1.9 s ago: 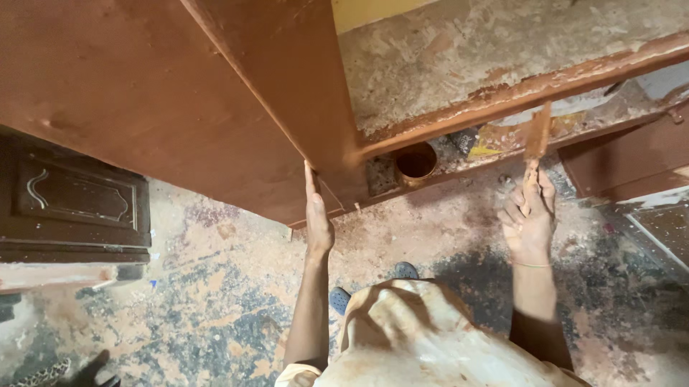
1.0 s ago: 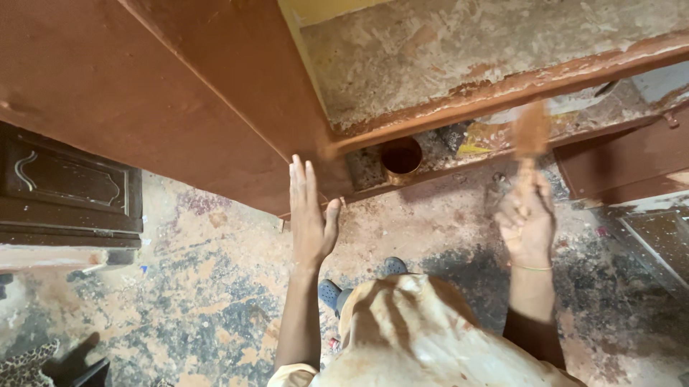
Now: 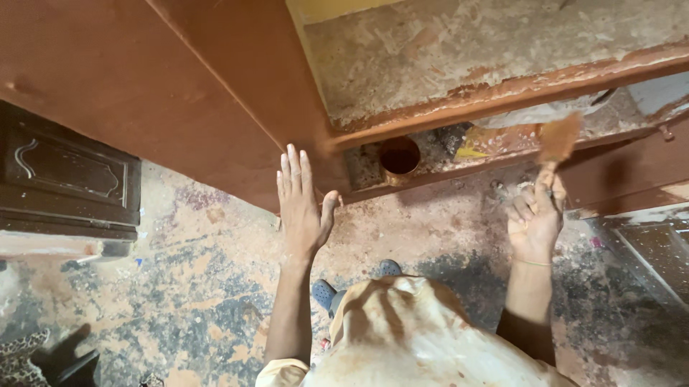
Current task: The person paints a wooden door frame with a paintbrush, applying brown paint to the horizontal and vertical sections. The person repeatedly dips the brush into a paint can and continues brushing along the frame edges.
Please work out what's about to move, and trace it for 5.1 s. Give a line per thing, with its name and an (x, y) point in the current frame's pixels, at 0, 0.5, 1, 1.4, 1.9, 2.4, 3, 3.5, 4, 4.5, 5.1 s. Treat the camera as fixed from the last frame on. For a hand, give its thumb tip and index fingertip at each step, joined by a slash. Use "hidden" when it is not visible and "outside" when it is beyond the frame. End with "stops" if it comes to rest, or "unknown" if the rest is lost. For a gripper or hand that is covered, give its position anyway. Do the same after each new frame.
wooden-handled paintbrush: (553, 153) (346, 200) (542, 153) (368, 172) (382, 158) (504, 143) (397, 158) (484, 147) (465, 147) (371, 167) (437, 167)
left hand: (338, 190)/(301, 152) (341, 193)/(304, 156) (336, 195)/(300, 161) (338, 193)/(303, 158) (305, 199)/(266, 172) (332, 191)/(297, 160) (326, 191)/(292, 159) (330, 191)/(299, 160) (325, 191)/(295, 159) (306, 203)/(277, 168) (289, 219)/(266, 184)
right hand: (544, 180)/(548, 166) (362, 228)/(356, 200) (526, 184)/(526, 176) (378, 211)/(376, 192) (401, 198)/(396, 173) (498, 177)/(499, 160) (416, 195)/(411, 174) (464, 183)/(472, 173) (474, 190)/(473, 170) (370, 212)/(374, 192) (437, 212)/(443, 196)

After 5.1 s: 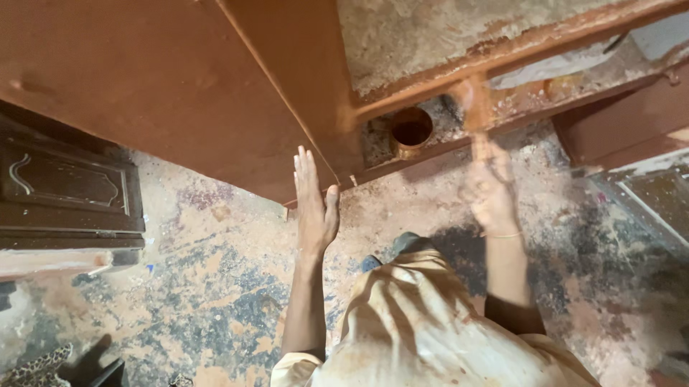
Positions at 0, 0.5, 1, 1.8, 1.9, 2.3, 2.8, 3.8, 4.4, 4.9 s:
wooden-handled paintbrush: (477, 116) (389, 148) (665, 54) (641, 45) outside (591, 58) (631, 47) outside (498, 105) (668, 43)
left hand: (335, 183)/(306, 152) (378, 139)/(345, 108) (438, 109)/(407, 76) (422, 98)/(396, 78) (424, 97)/(396, 79) (430, 93)/(396, 76) (484, 80)/(459, 50) (486, 81)/(458, 51) (482, 78)/(460, 49) (482, 73)/(458, 43)
right hand: (480, 162)/(485, 145) (415, 172)/(410, 152) (653, 92)/(655, 83) (648, 91)/(652, 73) outside (577, 104)/(582, 85) (656, 88)/(636, 78) outside/(683, 67) (524, 126)/(510, 125) (668, 77)/(656, 75)

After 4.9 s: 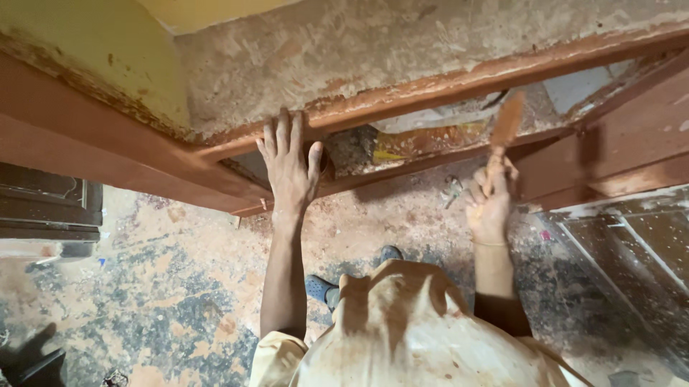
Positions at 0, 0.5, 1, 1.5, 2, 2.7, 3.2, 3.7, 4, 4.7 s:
wooden-handled paintbrush: (503, 131) (332, 178) (337, 169) (331, 155) (285, 169) (220, 195) (359, 164) (280, 173) (390, 162) (255, 193)
left hand: (319, 143)/(298, 112) (354, 211)/(371, 205) (354, 204)/(356, 192) (338, 193)/(319, 169) (307, 191)/(291, 173) (252, 211)/(228, 201) (355, 206)/(352, 180) (306, 190)/(295, 177) (385, 206)/(380, 177) (290, 212)/(263, 202)
right hand: (502, 163)/(494, 158) (362, 211)/(354, 199) (412, 132)/(423, 92) (424, 115)/(429, 94) (413, 114)/(426, 91) (409, 119)/(425, 89) (411, 121)/(423, 90) (409, 123)/(427, 90) (421, 124)/(424, 88) (421, 127)/(424, 88)

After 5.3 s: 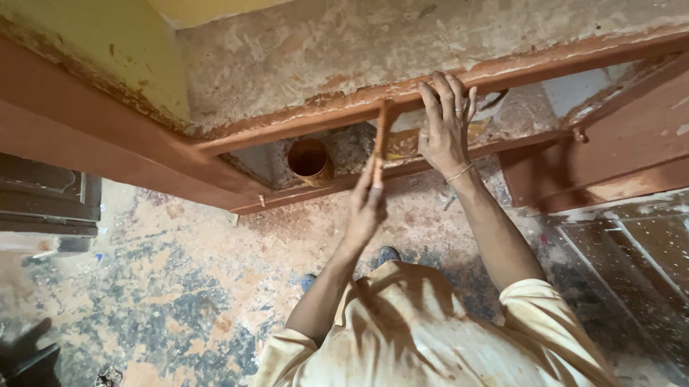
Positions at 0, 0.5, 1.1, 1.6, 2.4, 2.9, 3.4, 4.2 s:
wooden-handled paintbrush: (380, 142) (245, 173) (321, 150) (314, 155) (294, 159) (383, 153) (217, 190) (251, 165)
left hand: (382, 186)/(376, 156) (276, 194)/(262, 177) (334, 193)/(324, 170) (338, 186)/(325, 164) (318, 193)/(311, 173) (382, 199)/(376, 169) (248, 210)/(226, 200) (263, 195)/(270, 182)

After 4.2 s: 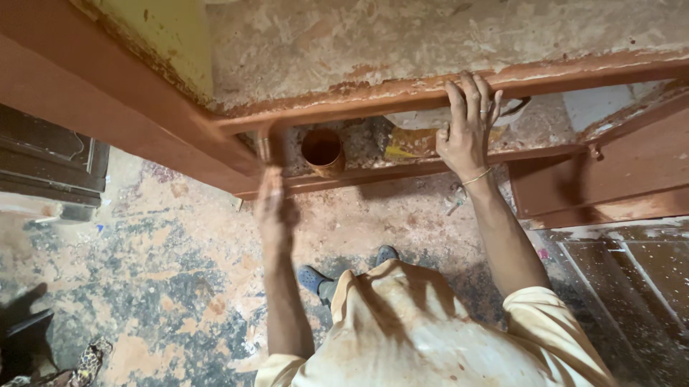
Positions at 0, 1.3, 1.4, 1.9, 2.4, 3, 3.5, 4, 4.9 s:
wooden-handled paintbrush: (267, 151) (224, 177) (227, 171) (368, 147) (260, 158) (280, 156) (308, 146) (272, 150) (300, 149)
left hand: (277, 182)/(284, 169) (253, 199)/(238, 182) (257, 196)/(243, 179) (368, 186)/(363, 163) (285, 186)/(280, 170) (301, 187)/(292, 169) (322, 180)/(317, 160) (292, 187)/(284, 168) (317, 183)/(312, 164)

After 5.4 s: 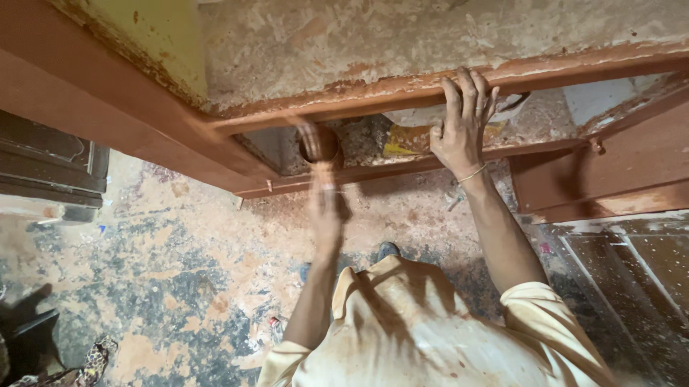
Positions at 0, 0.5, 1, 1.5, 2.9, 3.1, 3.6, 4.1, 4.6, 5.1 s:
wooden-handled paintbrush: (313, 147) (303, 149) (302, 146) (324, 150) (514, 122) (413, 137) (494, 155) (687, 123) (499, 136) outside
left hand: (329, 180)/(332, 166) (322, 186)/(313, 165) (318, 181)/(311, 162) (327, 185)/(320, 162) (516, 168)/(503, 144) (434, 173)/(420, 153) (490, 194)/(470, 169) (507, 130)/(499, 104) (476, 84)/(457, 50) (473, 86)/(453, 51)
right hand: (442, 122)/(446, 79) (442, 124)/(443, 80) (439, 124)/(444, 80) (444, 124)/(445, 80) (594, 103)/(626, 61) (591, 104)/(621, 61) (498, 186)/(488, 173) (675, 152)/(669, 147) (517, 157)/(513, 158) (685, 128)/(676, 125)

